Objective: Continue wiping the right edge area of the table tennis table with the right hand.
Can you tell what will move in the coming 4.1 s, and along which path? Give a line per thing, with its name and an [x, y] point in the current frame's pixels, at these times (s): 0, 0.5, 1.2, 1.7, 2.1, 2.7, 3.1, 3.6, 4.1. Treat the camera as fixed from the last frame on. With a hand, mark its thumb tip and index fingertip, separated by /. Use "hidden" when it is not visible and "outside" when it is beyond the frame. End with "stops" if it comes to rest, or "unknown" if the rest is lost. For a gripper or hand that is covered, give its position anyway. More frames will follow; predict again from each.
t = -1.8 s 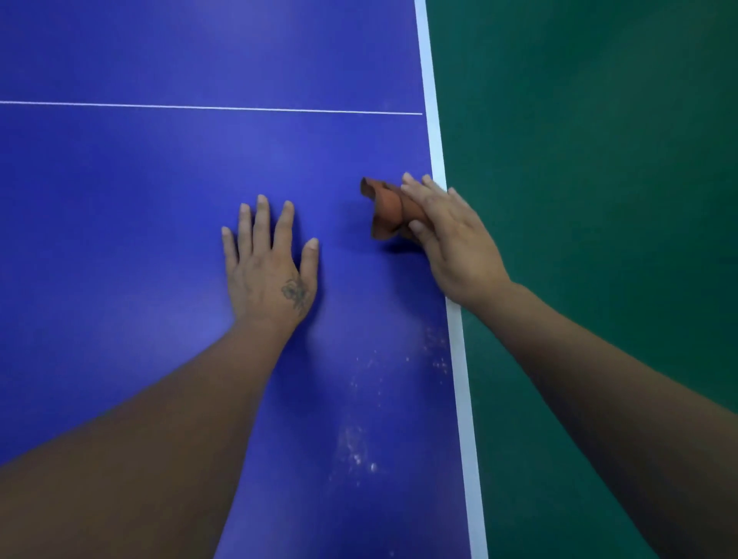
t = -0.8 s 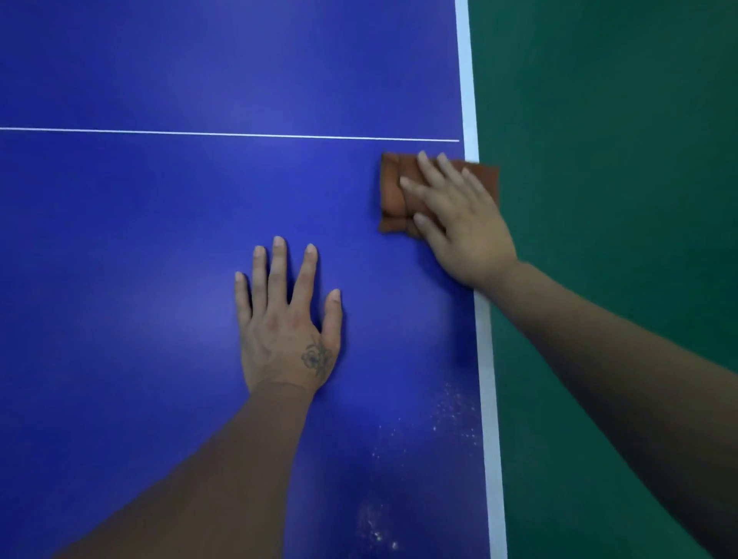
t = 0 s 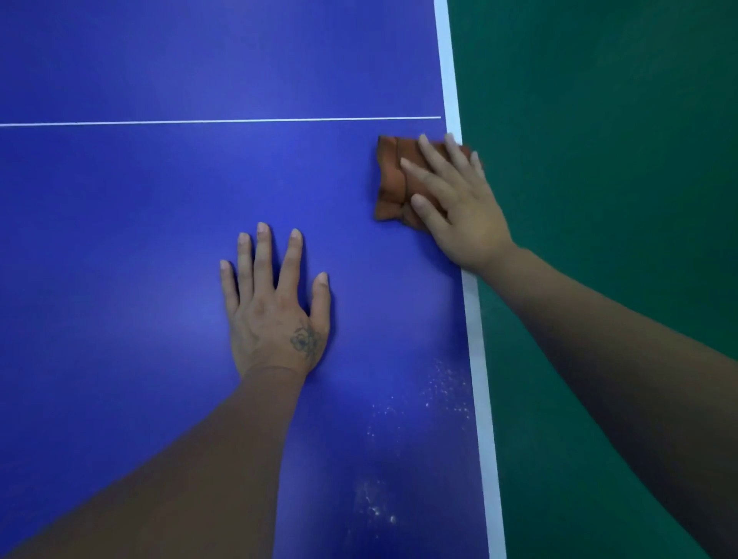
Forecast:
brown cleaning cloth: [420, 180] [430, 312] [419, 347] [413, 307] [387, 374] [428, 343] [450, 506] [409, 389] [370, 533]
left hand: [316, 273]/[284, 228] [315, 275]/[283, 230] [318, 279]/[288, 235] [289, 505]/[264, 448] [288, 503]/[265, 448] [287, 501]/[264, 448] [289, 508]/[264, 448] stops
right hand: [414, 194]/[407, 160] [436, 324]/[416, 291] [415, 368]/[397, 326] [422, 318]/[408, 275] [371, 398]/[358, 350] [432, 360]/[411, 326] [446, 528]/[435, 476] [407, 394]/[391, 357] [360, 554]/[352, 498]

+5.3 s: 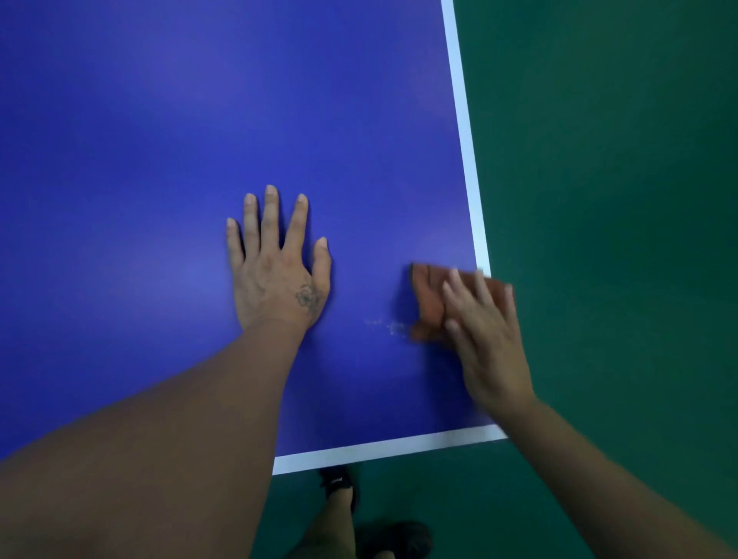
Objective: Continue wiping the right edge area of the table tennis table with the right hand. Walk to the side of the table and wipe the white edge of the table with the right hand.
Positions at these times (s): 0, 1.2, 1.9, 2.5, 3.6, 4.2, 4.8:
brown cleaning cloth: [450, 303] [409, 345] [470, 434] [350, 355] outside hidden hidden
left hand: [318, 239]/[293, 193] [302, 369]/[259, 324] [302, 369]/[260, 325] [281, 374]/[258, 324] outside unknown
right hand: [451, 315]/[445, 278] [424, 349]/[413, 305] [462, 458]/[446, 420] [321, 386]/[314, 336] outside unknown

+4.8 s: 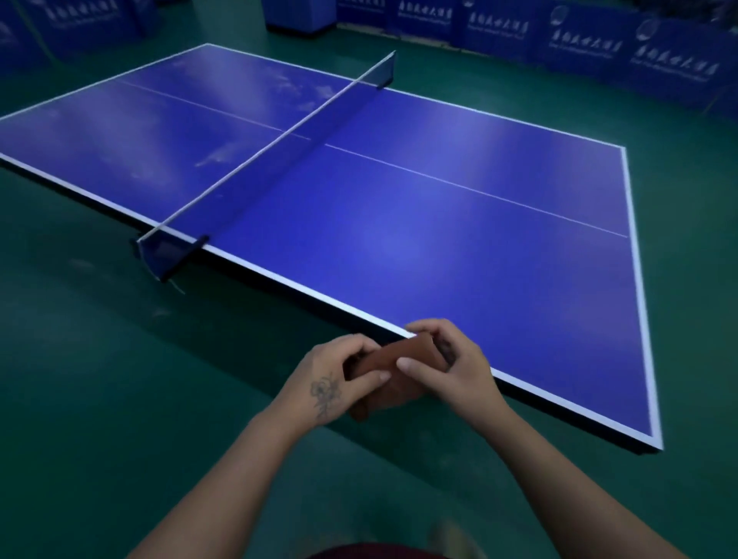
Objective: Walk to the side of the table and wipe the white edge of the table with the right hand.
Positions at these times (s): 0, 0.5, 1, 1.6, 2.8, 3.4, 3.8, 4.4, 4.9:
brown cleaning cloth: [394, 373] [305, 282] [274, 233] [253, 241] [193, 258] [222, 246] [225, 261] [268, 279] [249, 270]
left hand: [388, 375]/[384, 360] [269, 285]/[263, 264] [231, 246]/[223, 226] [236, 231]/[246, 214] [211, 228]/[228, 229] [250, 250]/[273, 250] [263, 249]/[284, 246] stops
right hand: [400, 364]/[408, 332] [303, 281]/[317, 270] [273, 232]/[284, 224] [251, 240]/[268, 237] [192, 260]/[187, 264] [215, 243]/[216, 249] [229, 258]/[222, 271] [271, 277]/[265, 284] [253, 269]/[248, 272]

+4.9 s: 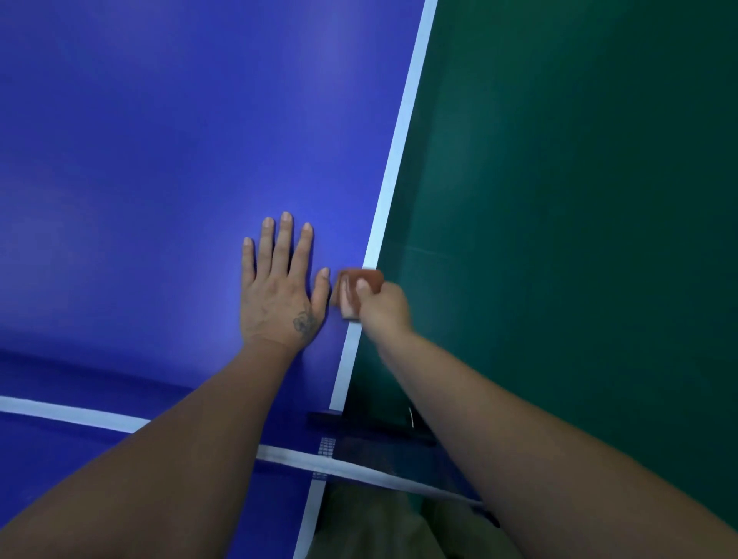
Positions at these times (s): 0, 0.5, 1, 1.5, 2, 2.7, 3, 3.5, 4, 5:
brown cleaning cloth: [359, 290] [367, 258] [390, 141] [380, 188] [404, 91] [402, 91] [409, 65] [409, 61] [405, 90] [417, 45]
left hand: [319, 267]/[297, 223] [320, 233]/[297, 198] [358, 139]/[337, 109] [353, 138]/[333, 105] [361, 136]/[334, 103] [359, 137]/[332, 103] [358, 138]/[333, 104] [372, 85]/[342, 59] outside outside
right hand: [360, 278]/[357, 295] [365, 250]/[358, 266] [391, 133]/[382, 137] [380, 177]/[378, 195] [413, 86]/[404, 105] [405, 82]/[393, 105] [418, 66]/[403, 79] [410, 59]/[396, 77] [411, 74]/[408, 105] [422, 24]/[422, 58]

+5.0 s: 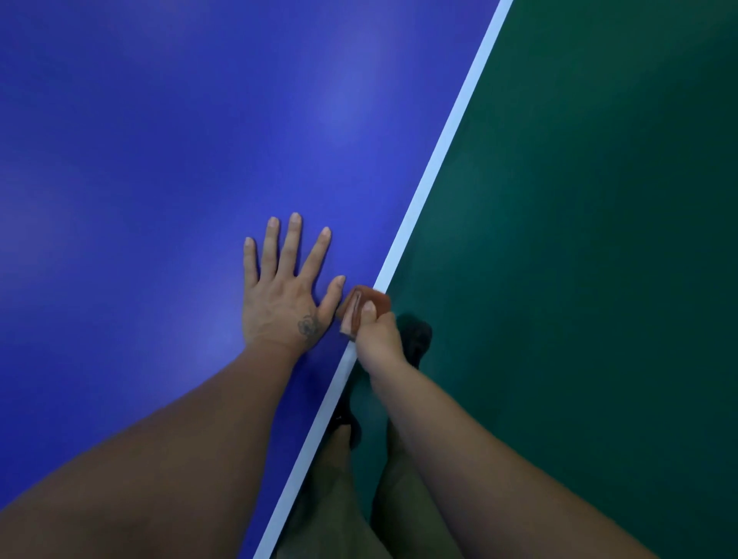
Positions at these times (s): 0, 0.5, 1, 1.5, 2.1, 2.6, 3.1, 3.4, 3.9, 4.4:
brown cleaning cloth: [363, 309] [399, 223] [402, 210] [413, 191] [452, 99] [428, 160] [466, 70] [449, 111] [465, 66] [457, 91]
left hand: [336, 276]/[318, 226] [335, 274]/[319, 226] [364, 214]/[344, 170] [411, 104]/[395, 62] [428, 91]/[409, 50] stops
right hand: [368, 300]/[370, 313] [404, 218]/[386, 232] [408, 202]/[396, 220] [420, 181]/[413, 204] [464, 86]/[453, 116] [434, 145]/[429, 173] [477, 55]/[472, 87] [456, 98]/[463, 124] [473, 51]/[466, 82] [463, 80]/[454, 111]

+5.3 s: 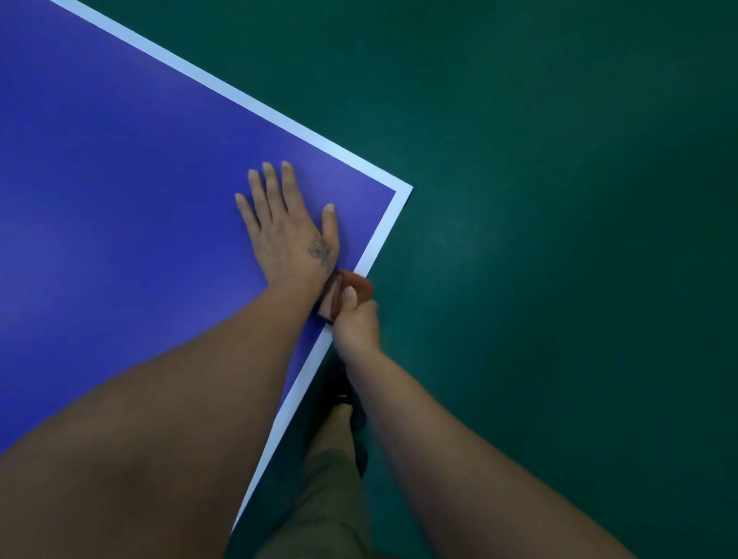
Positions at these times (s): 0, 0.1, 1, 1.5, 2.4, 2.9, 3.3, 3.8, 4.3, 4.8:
brown cleaning cloth: [346, 294] [347, 289] [405, 187] [391, 190] [360, 176] [329, 162] [329, 162] [290, 138] [255, 120] [262, 125]
left hand: [323, 202]/[275, 163] [331, 194]/[280, 156] [331, 179]/[273, 148] [331, 181]/[273, 148] [294, 160]/[233, 168] [289, 164]/[230, 170] [290, 165]/[231, 171] [290, 166]/[230, 170] [287, 163]/[227, 169] [159, 98]/[109, 107]
right hand: [348, 288]/[348, 302] [349, 283]/[349, 299] [414, 175]/[409, 195] [389, 181]/[389, 181] [349, 165]/[359, 177] [319, 155]/[330, 163] [314, 154]/[331, 167] [278, 127]/[299, 149] [241, 108]/[266, 136] [249, 114]/[271, 133]

